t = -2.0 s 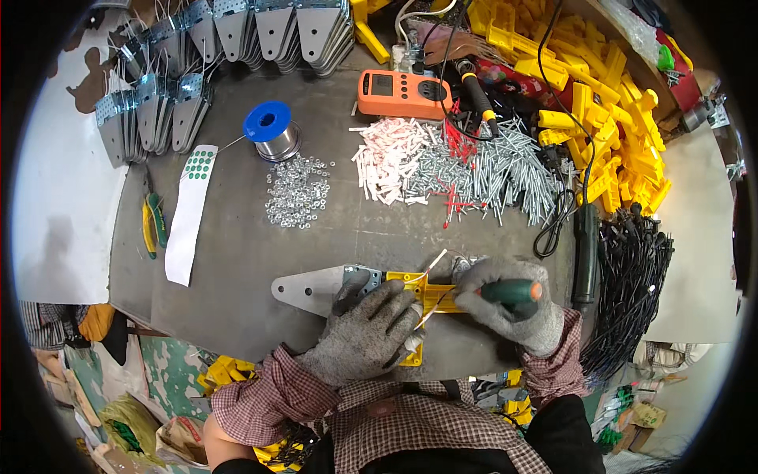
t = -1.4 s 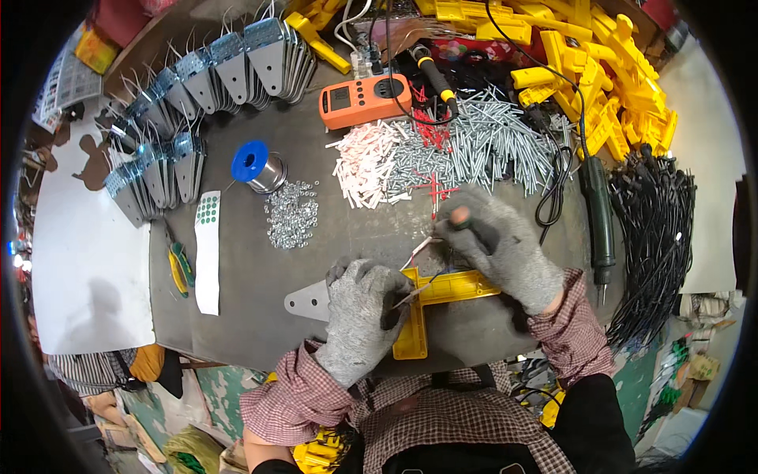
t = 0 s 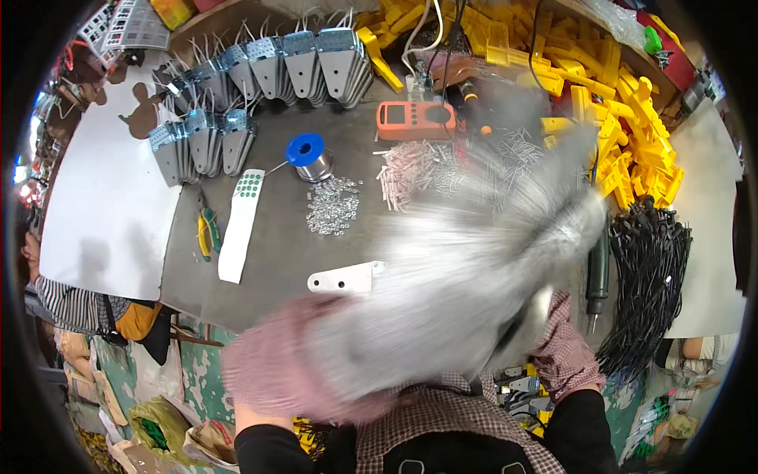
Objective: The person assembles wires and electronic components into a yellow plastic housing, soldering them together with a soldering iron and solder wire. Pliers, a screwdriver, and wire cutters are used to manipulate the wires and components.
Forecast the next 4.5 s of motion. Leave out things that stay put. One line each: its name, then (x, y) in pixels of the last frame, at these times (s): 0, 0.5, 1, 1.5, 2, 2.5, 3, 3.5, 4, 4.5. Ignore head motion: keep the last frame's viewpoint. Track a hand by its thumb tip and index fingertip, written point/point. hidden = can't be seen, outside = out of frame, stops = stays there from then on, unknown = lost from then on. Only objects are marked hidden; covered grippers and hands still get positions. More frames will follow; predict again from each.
metal heating plate with yellow housing: (355, 280) (379, 280) (380, 280) (380, 288) (386, 289) (384, 290) (384, 293) (387, 295) (380, 284) (362, 287)
yellow plastic housing cover: hidden hidden hidden hidden hidden hidden (659, 285) (437, 297) stops
black power cord: hidden (562, 242) (548, 242) (546, 239) (552, 239) (546, 239) stops
left hand: (498, 271)/(513, 197) (425, 337)/(439, 293) (419, 316)/(430, 300) (424, 334)/(446, 301) (437, 358)/(436, 319) (444, 360)/(434, 321) (445, 352)/(434, 316) (440, 358)/(436, 331) (419, 355)/(440, 307) (426, 347)/(437, 284)
right hand: (442, 311)/(425, 283) (529, 288)/(537, 258) (516, 302)/(507, 284) (460, 300)/(448, 281) (466, 304)/(441, 283) (606, 182)/(632, 167) (647, 234)/(671, 205) (457, 295)/(454, 262) (470, 258)/(467, 245) (468, 263)/(464, 251)

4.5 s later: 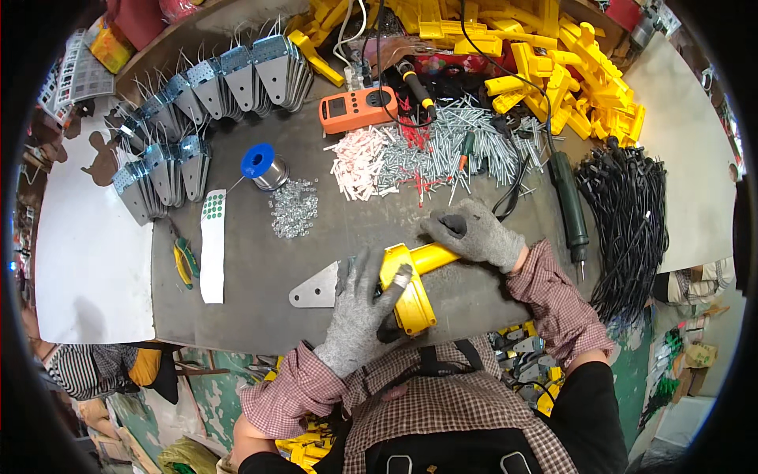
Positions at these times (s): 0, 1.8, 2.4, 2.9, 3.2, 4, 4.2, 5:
metal heating plate with yellow housing: (332, 284) (353, 281) (355, 281) (356, 283) (356, 283) (347, 266) (345, 270) (357, 286)
yellow plastic housing cover: (409, 278) (398, 274) (403, 275) (397, 274) (397, 274) (410, 302) (411, 308) (397, 280)
left hand: (410, 330)/(403, 265) (341, 229)/(343, 220) (390, 356)/(404, 332) (390, 173)/(392, 161) (374, 161)/(377, 141) (448, 268)/(467, 230) (444, 270)/(461, 225) (390, 237)/(399, 227)
right hand: (432, 237)/(426, 226) (441, 223)/(437, 214) (439, 331)/(424, 323) (405, 153)/(396, 147) (404, 152)/(403, 141) (440, 158)/(439, 151) (489, 221)/(485, 209) (464, 267)/(466, 256)

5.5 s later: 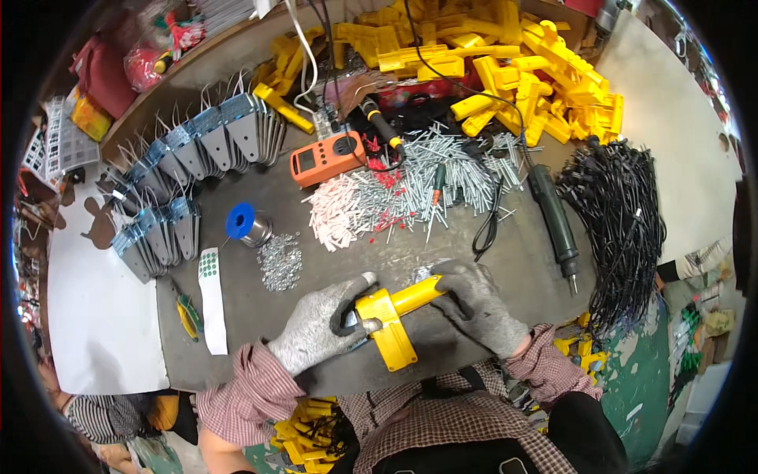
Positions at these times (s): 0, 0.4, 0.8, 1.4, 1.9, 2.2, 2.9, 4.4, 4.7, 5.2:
metal heating plate with yellow housing: (353, 322) (350, 337) (350, 337) (344, 329) (367, 331) (372, 325) (336, 317) (339, 312) stops
yellow plastic housing cover: (388, 319) (387, 314) (387, 314) (385, 321) (391, 339) (415, 297) (410, 356) (430, 341) (456, 270) (451, 276)
dark green electric screwdriver: (553, 217) (553, 217) (553, 217) (553, 217) (553, 217) (555, 203) (491, 277) (519, 310) (389, 415) (423, 434)
left hand: (374, 324)/(367, 278) (400, 251)/(389, 232) (391, 238)/(373, 216) (396, 285)/(414, 255) (397, 308)/(409, 273) (412, 312)/(412, 275) (442, 306)/(440, 264) (451, 295)/(435, 261) (447, 287)/(441, 271) (447, 287)/(439, 268)
right hand: (440, 302)/(444, 286) (518, 215)/(517, 199) (528, 238)/(523, 218) (428, 323)/(410, 312) (415, 334)/(402, 315) (557, 228)/(571, 196) (539, 317)/(468, 278) (594, 332)/(511, 252) (471, 398)/(382, 395) (493, 467)/(427, 396)

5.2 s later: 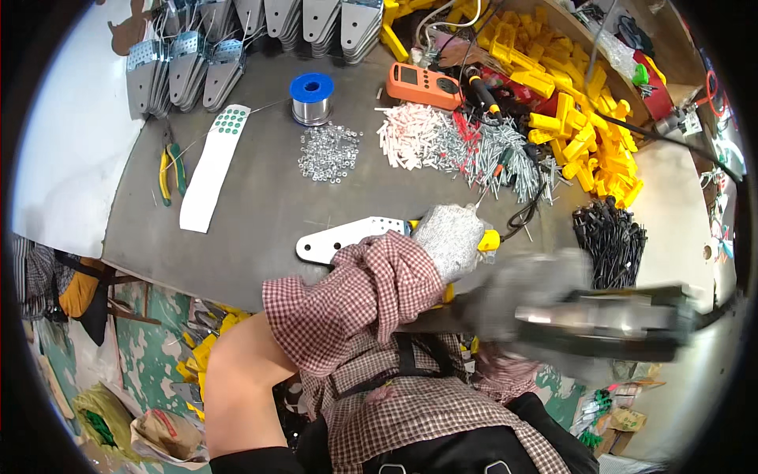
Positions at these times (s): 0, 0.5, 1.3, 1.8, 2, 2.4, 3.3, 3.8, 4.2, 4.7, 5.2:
metal heating plate with yellow housing: (370, 232) (363, 240) (399, 239) (403, 240) (379, 247) (379, 247) (379, 262) (381, 263) (383, 264) (378, 269) (360, 254)
yellow plastic housing cover: (487, 242) (485, 243) (432, 268) (444, 269) (435, 254) (435, 254) (423, 257) (421, 257) (422, 255) (417, 263) (412, 259)
dark green electric screwdriver: (598, 322) (563, 314) (551, 197) (494, 163) (611, 137) (555, 225) (537, 213) (532, 210) (530, 207) (529, 207) (555, 242)
left hand: (475, 252)/(470, 233) (466, 251)/(466, 237) (419, 263)/(421, 228) (414, 263)/(414, 216) (360, 149)/(354, 141) (359, 141)/(356, 128) (379, 269)/(377, 246) (377, 273)/(384, 246) (379, 260)/(386, 246) (374, 271)/(383, 247) (346, 141)/(343, 136)
right hand: (597, 386)/(569, 302) (543, 332)/(497, 328) (515, 209)/(468, 181) (471, 202)/(436, 181) (600, 173)/(552, 116) (574, 223)/(564, 207) (570, 219)/(554, 210) (576, 220)/(557, 205) (576, 217)/(558, 206) (577, 217)/(553, 203) (582, 250)/(571, 227)

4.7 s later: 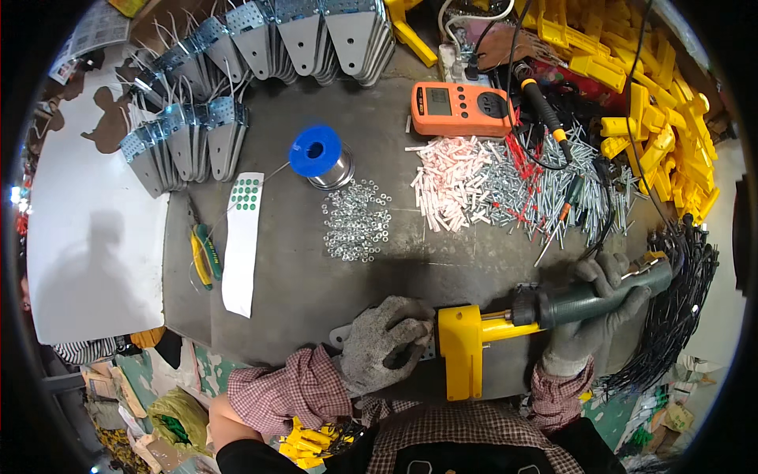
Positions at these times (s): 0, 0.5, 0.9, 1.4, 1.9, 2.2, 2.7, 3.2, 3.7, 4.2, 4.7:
metal heating plate with yellow housing: (424, 339) (407, 319) (407, 319) (409, 317) (400, 335) (410, 333) (433, 379) (382, 368) stops
yellow plastic housing cover: (462, 339) (459, 331) (459, 331) (460, 338) (466, 348) (479, 357) (490, 378) (423, 364) stops
black power cord: (604, 231) (604, 231) (604, 231) (604, 231) (604, 231) (604, 231) (604, 231) (587, 240) (538, 202) (537, 211) (569, 202)
dark green electric screwdriver: (590, 296) (613, 333) (599, 332) (598, 341) (590, 330) (604, 338) (656, 281) (654, 293) (651, 305) (649, 317) (649, 317)
white strip of green stickers: (242, 243) (242, 243) (242, 243) (242, 243) (242, 243) (242, 243) (242, 243) (242, 243) (263, 197) (257, 269) (296, 275)
left hand: (419, 343)/(425, 326) (382, 191)/(379, 182) (403, 328)/(396, 325) (415, 352)/(413, 344) (417, 357)/(412, 352) (412, 358)/(408, 355) (418, 378)/(418, 346) (351, 310)/(340, 288) (274, 209)/(243, 175) (257, 256)/(259, 245) (289, 259)/(294, 247)
right hand: (647, 289)/(624, 266) (646, 318)/(639, 290) (635, 318)/(622, 294) (634, 329)/(617, 306) (620, 335)/(591, 308) (614, 340)/(585, 307) (637, 266)/(648, 250) (615, 134)/(620, 109) (494, 92)/(496, 81) (491, 90)/(490, 81) (332, 259)/(311, 244)

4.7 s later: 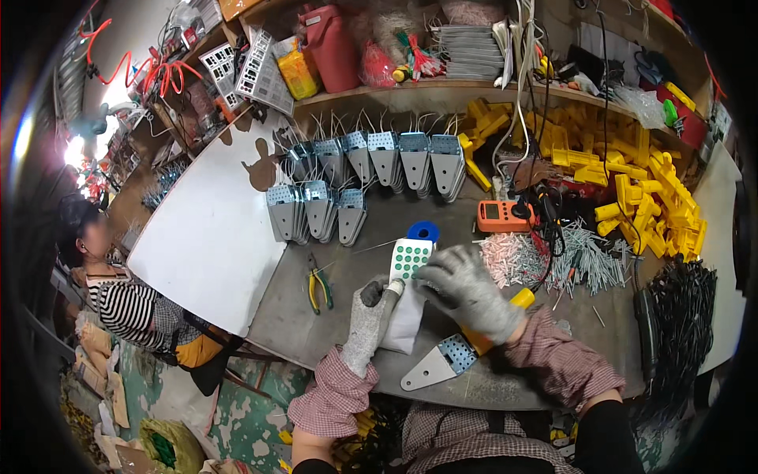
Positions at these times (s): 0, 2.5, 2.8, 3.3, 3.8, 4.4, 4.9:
white strip of green stickers: (406, 294) (341, 276) stops
metal heating plate with wires: hidden hidden (296, 166) (496, 367) (478, 364) (485, 365) (487, 368)
left hand: (399, 289)/(401, 285) (370, 357)/(368, 329) (306, 160)/(306, 145) (496, 368)/(520, 357) (520, 377)/(527, 360) (536, 359)/(540, 341) (538, 364)/(542, 353)
right hand: (432, 284)/(425, 269) (484, 382)/(478, 375) (478, 398)/(465, 386) (496, 427)/(478, 419) (600, 246)/(598, 239) (587, 293)/(588, 281) (597, 308)/(597, 288)

